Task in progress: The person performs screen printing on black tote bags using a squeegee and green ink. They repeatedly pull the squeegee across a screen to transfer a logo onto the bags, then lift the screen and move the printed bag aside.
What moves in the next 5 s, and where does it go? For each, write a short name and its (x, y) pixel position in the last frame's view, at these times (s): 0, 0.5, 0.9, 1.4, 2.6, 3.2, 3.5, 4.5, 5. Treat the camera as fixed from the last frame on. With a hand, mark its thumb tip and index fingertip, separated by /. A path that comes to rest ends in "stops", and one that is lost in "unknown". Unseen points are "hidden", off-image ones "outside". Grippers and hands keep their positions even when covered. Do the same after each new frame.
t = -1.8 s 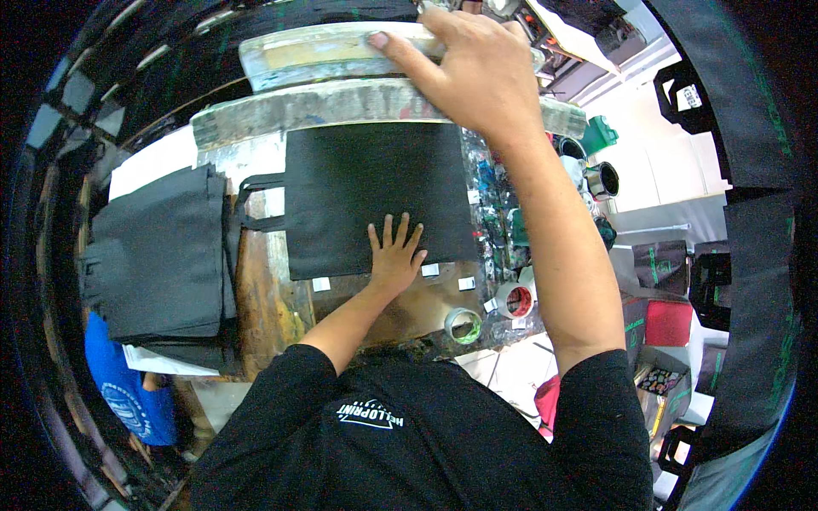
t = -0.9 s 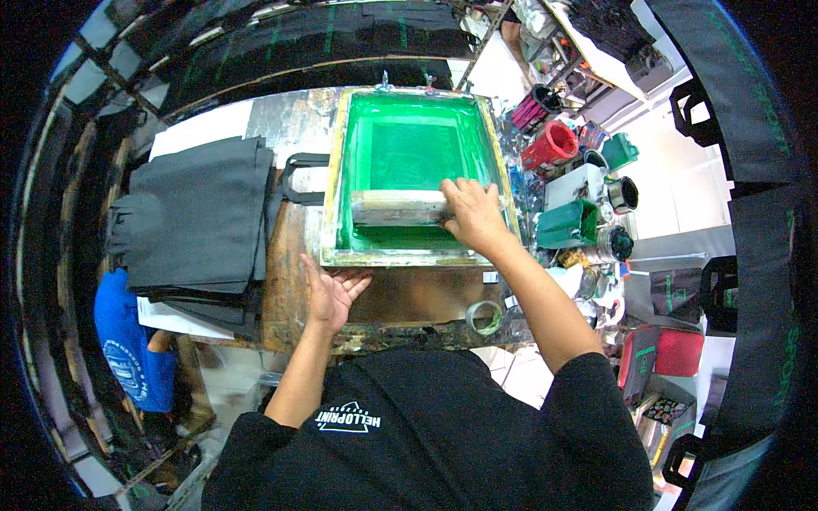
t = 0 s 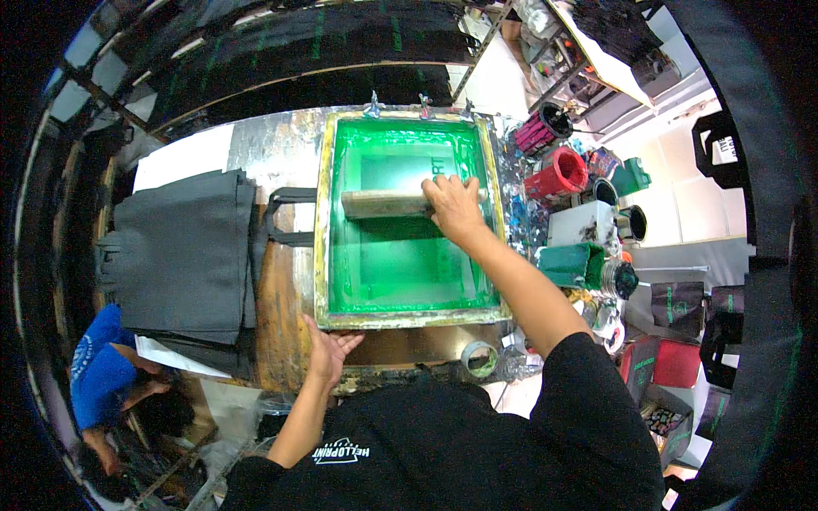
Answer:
wooden squeegee: (406, 203) (396, 137) (408, 134) (409, 141) (411, 300) (422, 260) (445, 142) (433, 136) (430, 136)
green-inked printing screen frame: (409, 220) (408, 220) (412, 216) (412, 216) (412, 216) (417, 193) (436, 162) (425, 151) (435, 143)
black tote bag: (291, 216) (291, 216) (291, 216) (291, 216) (291, 216) (291, 216) (291, 216) (278, 258) (209, 288)
left hand: (304, 315)/(334, 308) (304, 313)/(335, 315) (354, 260)/(335, 268) (392, 146)/(367, 139) (345, 321)/(315, 292) (334, 293)/(288, 255) (335, 237)/(283, 210) (170, 291)/(168, 283) (130, 297)/(110, 316)
right hand: (434, 212)/(426, 187) (419, 148)/(412, 118) (432, 143)/(427, 116) (427, 151)/(420, 131) (430, 309)/(418, 294) (437, 275)/(454, 242) (444, 148)/(491, 130) (441, 141)/(491, 129) (454, 148)/(493, 117)

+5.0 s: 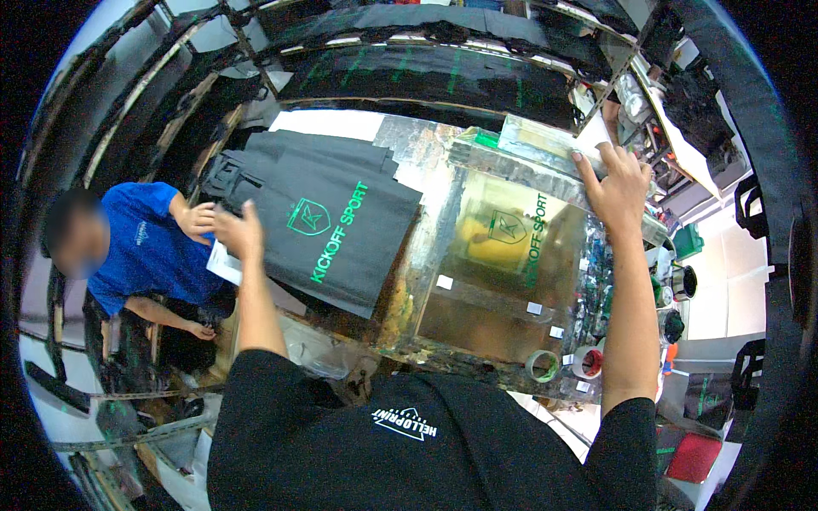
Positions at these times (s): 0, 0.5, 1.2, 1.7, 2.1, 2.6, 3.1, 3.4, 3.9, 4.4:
wooden squeegee: (562, 149) (517, 252) (508, 287) (516, 186) (523, 157) (513, 161) (505, 181) (513, 220) (499, 285) (497, 287)
green-inked printing screen frame: (550, 172) (521, 217) (516, 232) (511, 239) (512, 232) (510, 235) (511, 236) (513, 236) (518, 226) (511, 226)
black tote bag: (326, 227) (237, 315) (237, 315) (237, 315) hidden hidden hidden hidden hidden hidden
left hand: (246, 201)/(216, 207) (419, 243)/(447, 251) (416, 268)/(439, 279) (412, 272)/(430, 288) (411, 275)/(435, 289) (413, 275)/(434, 291) (410, 271)/(432, 285) (412, 268)/(437, 280) (415, 260)/(443, 271) (427, 253)/(442, 274)
right hand: (576, 157)/(599, 148) (541, 271)/(549, 242) (530, 296)/(530, 272) (536, 196)/(535, 173) (541, 169)/(542, 146) (530, 162)/(528, 154) (527, 186)/(524, 164) (537, 223)/(530, 211) (520, 301)/(518, 285) (511, 312)/(527, 291)

